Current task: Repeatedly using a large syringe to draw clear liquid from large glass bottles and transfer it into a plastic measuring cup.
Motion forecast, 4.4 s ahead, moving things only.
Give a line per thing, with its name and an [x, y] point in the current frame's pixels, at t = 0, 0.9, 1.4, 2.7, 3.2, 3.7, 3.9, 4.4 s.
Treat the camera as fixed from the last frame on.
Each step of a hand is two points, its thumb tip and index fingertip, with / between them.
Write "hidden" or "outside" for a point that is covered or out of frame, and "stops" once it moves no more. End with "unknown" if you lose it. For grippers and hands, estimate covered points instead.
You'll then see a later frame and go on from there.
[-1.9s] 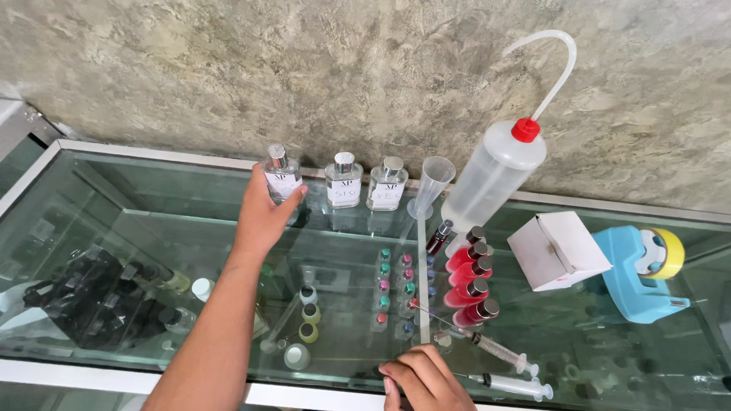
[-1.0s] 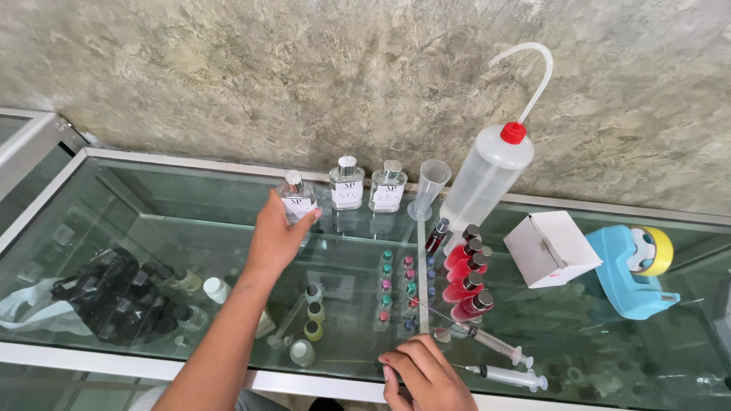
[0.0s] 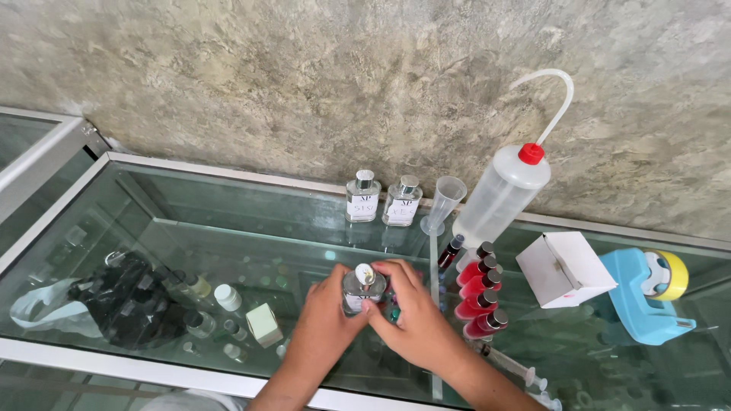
silver spray cap with dip tube: [364, 275] [362, 280] hidden [368, 271] [359, 273] [366, 275] [364, 271] [332, 246]
left hand: [369, 306]/[357, 291] [377, 291]/[365, 274] [381, 263]/[402, 263] [359, 271]/[390, 261] [380, 276]/[354, 261] [385, 274]/[389, 271] [361, 272]/[383, 267] [331, 246]/[331, 233]
right hand: [367, 302]/[370, 267] [367, 304]/[367, 280] [364, 308]/[373, 286] [363, 302]/[367, 271] [365, 303]/[368, 276] [368, 304]/[370, 278] [363, 304]/[369, 282] [362, 300]/[364, 274]

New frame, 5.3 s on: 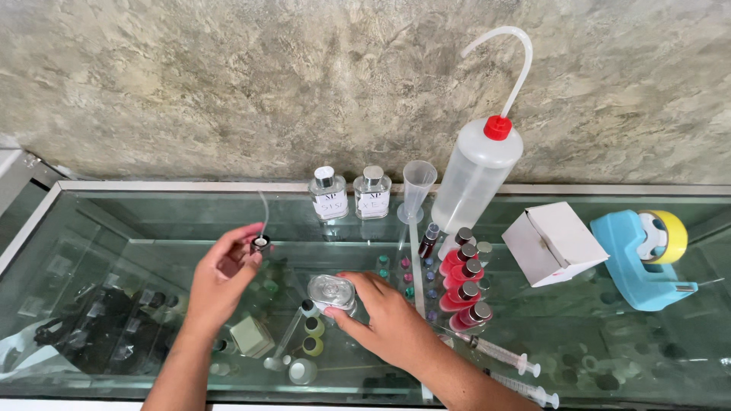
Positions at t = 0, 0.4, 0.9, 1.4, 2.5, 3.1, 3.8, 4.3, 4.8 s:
silver spray cap with dip tube: [260, 244] [271, 254] [274, 256] [275, 258] [297, 269] stops
left hand: [260, 255]/[261, 229] [269, 271]/[270, 257] [274, 272]/[272, 250] [280, 269]/[276, 256] [272, 310]/[272, 304] [328, 313]/[322, 268] [303, 328]/[280, 280] [394, 296]/[387, 269] [414, 199]/[430, 149]
right hand: [332, 310]/[337, 280] [333, 313]/[338, 279] [332, 313]/[337, 278] [332, 314]/[335, 278] [427, 322]/[432, 283] [519, 391]/[521, 367] [519, 395]/[518, 370] [519, 395]/[519, 374] [510, 386]/[519, 371]

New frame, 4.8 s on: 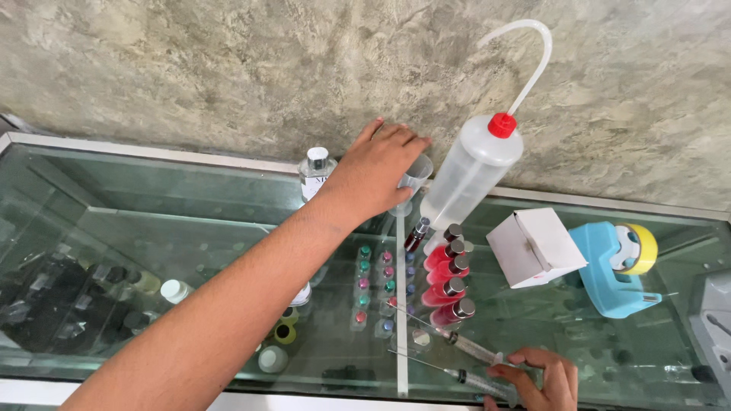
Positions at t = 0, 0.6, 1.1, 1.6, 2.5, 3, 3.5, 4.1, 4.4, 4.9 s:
clear glass perfume bottle with white label: [300, 293] [300, 293] hidden hidden [296, 309] [332, 347] [337, 348] [342, 352] stops
clear plastic measuring cup: [412, 179] [396, 200] [366, 261] [361, 273] stops
large plastic syringe with needle: [488, 386] [488, 386] [490, 381] [500, 386] [508, 358] [505, 308] [460, 291] [404, 308] [405, 304] [410, 298]
left hand: [408, 190]/[430, 140] [402, 212]/[407, 179] [367, 284]/[375, 241] [363, 300]/[364, 238] [281, 325]/[287, 288] [317, 351]/[340, 313] [321, 354]/[346, 315] [333, 362]/[351, 320] [331, 362]/[350, 325] [334, 362]/[346, 326]
right hand: [483, 382]/[493, 368] [477, 372]/[492, 363] [490, 377]/[491, 367] [496, 383]/[499, 373] [518, 364]/[527, 350] [561, 315]/[545, 299] [501, 274]/[480, 283] [427, 285]/[420, 309] [435, 279]/[420, 296] [446, 277]/[425, 276]

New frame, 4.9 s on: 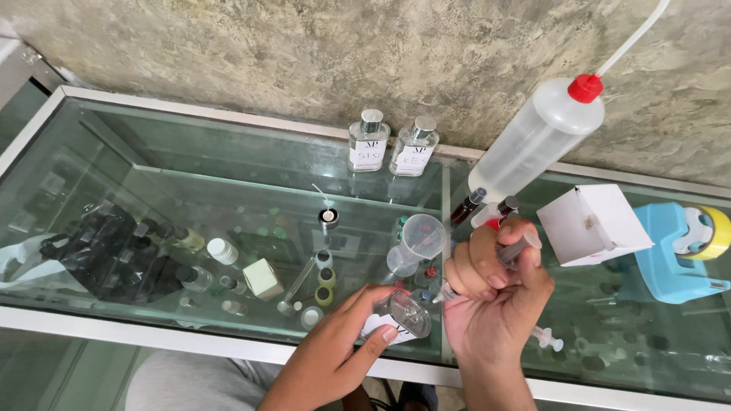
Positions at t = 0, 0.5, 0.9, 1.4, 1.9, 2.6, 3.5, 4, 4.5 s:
large plastic syringe with needle: [485, 268] [490, 264] [491, 264] [485, 275] [482, 280] [487, 250] [503, 259] stops
right hand: [528, 249]/[505, 247] [539, 245]/[517, 229] [545, 242]/[515, 255] [545, 251]/[514, 256] [546, 264]/[507, 260] [518, 230]/[507, 234] [540, 242]/[533, 245] [536, 239]/[528, 239] [537, 239]/[530, 238]

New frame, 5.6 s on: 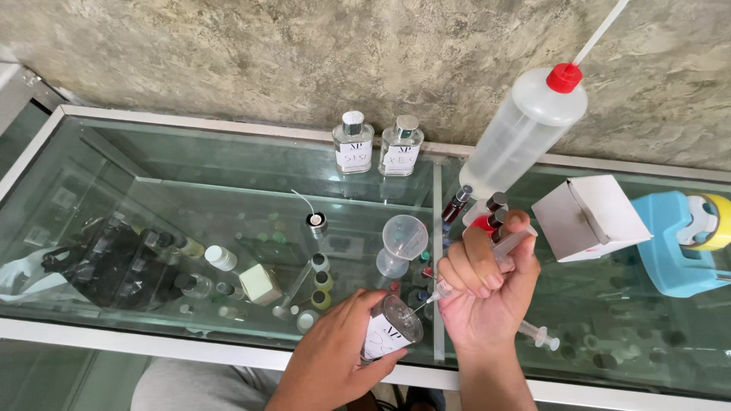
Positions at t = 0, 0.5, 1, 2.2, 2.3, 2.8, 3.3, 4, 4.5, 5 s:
right hand: [526, 239]/[518, 236] [530, 244]/[507, 239] [528, 243]/[525, 239] [520, 240]/[514, 243] [521, 240]/[516, 241] [522, 241]/[519, 244] [524, 241]/[518, 244] [527, 240]/[518, 243] [531, 242]/[519, 257] [537, 241]/[522, 252]

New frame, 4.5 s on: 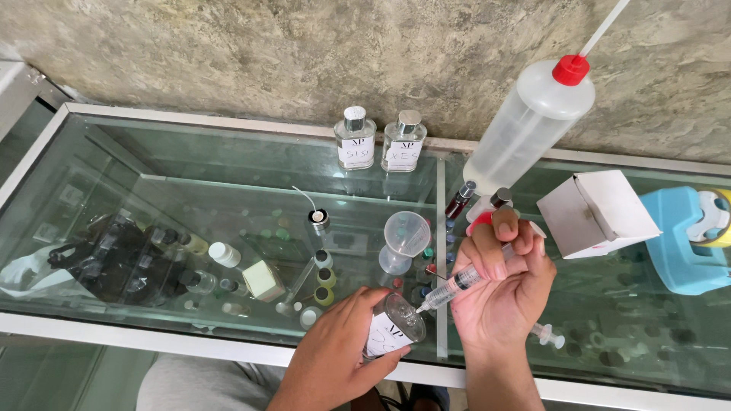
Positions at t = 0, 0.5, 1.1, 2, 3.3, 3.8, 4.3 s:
right hand: [535, 239]/[522, 255] [541, 238]/[525, 249] [543, 240]/[528, 246] [549, 239]/[531, 248] [536, 234]/[512, 248] [538, 237]/[506, 246] [566, 231]/[510, 269]

